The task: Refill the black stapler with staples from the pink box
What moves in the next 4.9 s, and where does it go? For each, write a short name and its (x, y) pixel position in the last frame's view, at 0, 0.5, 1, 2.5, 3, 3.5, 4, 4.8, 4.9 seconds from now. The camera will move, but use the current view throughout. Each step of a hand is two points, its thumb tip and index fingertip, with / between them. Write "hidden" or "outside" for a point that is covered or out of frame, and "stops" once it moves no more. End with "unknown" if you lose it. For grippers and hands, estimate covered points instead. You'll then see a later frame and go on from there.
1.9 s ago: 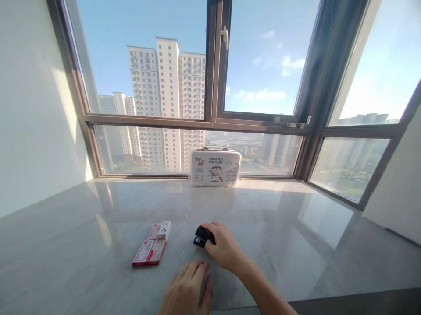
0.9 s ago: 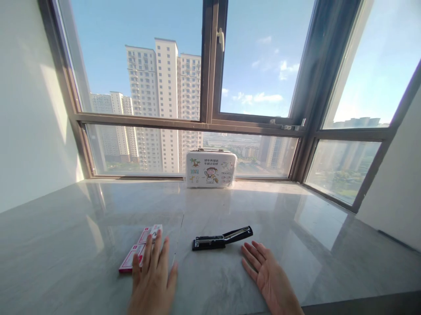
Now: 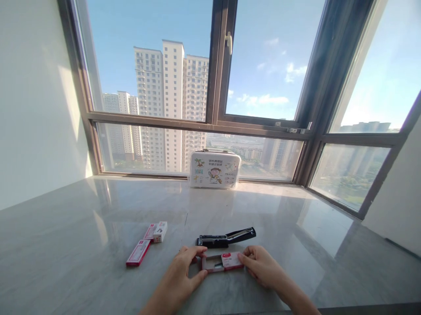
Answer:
black stapler: (225, 239) (225, 239) (225, 239) (225, 239) (225, 239) (225, 239) (225, 239) (230, 250) (231, 249)
pink staple box with sliding tray: (223, 262) (215, 267) (224, 265) (218, 266) (218, 266) (217, 268) (218, 269) (224, 275) (224, 275)
silver strip of staples: (218, 265) (226, 263) (233, 261) (221, 266) (221, 267) (220, 267) (222, 269) (214, 253) (214, 252)
left hand: (204, 272)/(209, 250) (203, 275)/(208, 252) (204, 273)/(208, 251) (211, 265)/(210, 265) (212, 264)/(210, 265) (211, 264)/(212, 258) (207, 250)/(206, 246) (212, 266)/(208, 255) (212, 266)/(208, 255)
right hand: (236, 254)/(240, 262) (221, 261)/(214, 265) (240, 261)/(238, 260) (223, 270)/(226, 269) (223, 271)/(226, 271) (223, 271)/(225, 271) (221, 272)/(225, 272) (214, 255)/(213, 255) (214, 255)/(213, 255)

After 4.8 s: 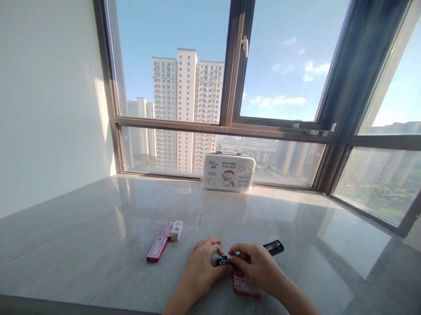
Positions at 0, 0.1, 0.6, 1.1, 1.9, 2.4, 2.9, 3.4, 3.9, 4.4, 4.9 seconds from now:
black stapler: (249, 255) (249, 255) (247, 255) (246, 256) (259, 250) (251, 261) (246, 260) stops
pink staple box with sliding tray: (246, 284) (246, 284) (246, 284) (246, 284) (253, 288) (234, 266) (235, 270) (235, 270) hidden hidden hidden
pink staple box with white label: (157, 249) (157, 249) (157, 249) (157, 249) (157, 249) (157, 249) (159, 249) (214, 269) (236, 267) (236, 267) hidden
pink staple box with white label: (167, 230) (167, 230) (167, 230) (167, 230) (167, 230) (167, 230) (167, 230) (167, 230) (169, 228) (183, 274) (236, 262)
left hand: (230, 270)/(225, 258) (230, 270)/(225, 258) (229, 269)/(224, 257) (226, 266)/(224, 256) (246, 285)/(266, 283) (228, 281)/(234, 252) (161, 259)/(169, 238) (215, 285)/(221, 257) (180, 224)/(186, 215) (184, 284)/(185, 266) (244, 291)/(240, 248)
right hand: (232, 259)/(230, 258) (232, 259)/(230, 258) (235, 259)/(235, 258) (268, 245)/(264, 251) (255, 243)/(264, 254) (251, 252)/(245, 264) (249, 251)/(246, 250) (245, 259)/(243, 254) (245, 258)/(242, 253) (245, 260)/(242, 255) (245, 260)/(241, 258)

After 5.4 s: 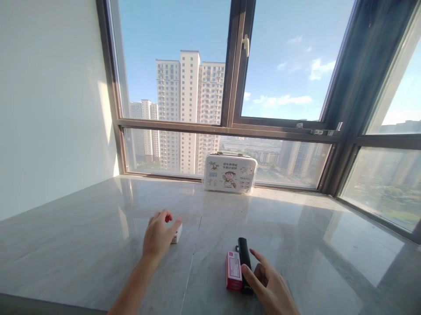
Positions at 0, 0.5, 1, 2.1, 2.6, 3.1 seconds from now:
black stapler: (245, 263) (245, 264) (246, 263) (318, 264) (359, 273) (354, 270)
pink staple box with white label: (234, 268) (234, 268) (235, 267) (306, 269) (348, 278) (345, 275)
small white box: (176, 234) (189, 235) (208, 241) (291, 248) (325, 254) (322, 253)
left hand: (183, 220)/(179, 225) (191, 228)/(191, 230) (210, 228)/(206, 233) (294, 246)/(293, 263) (333, 253)/(329, 257) (209, 215)/(212, 216)
right hand: (247, 263)/(252, 251) (244, 265)/(249, 253) (238, 281)/(245, 255) (315, 287)/(306, 274) (361, 281)/(358, 261) unknown

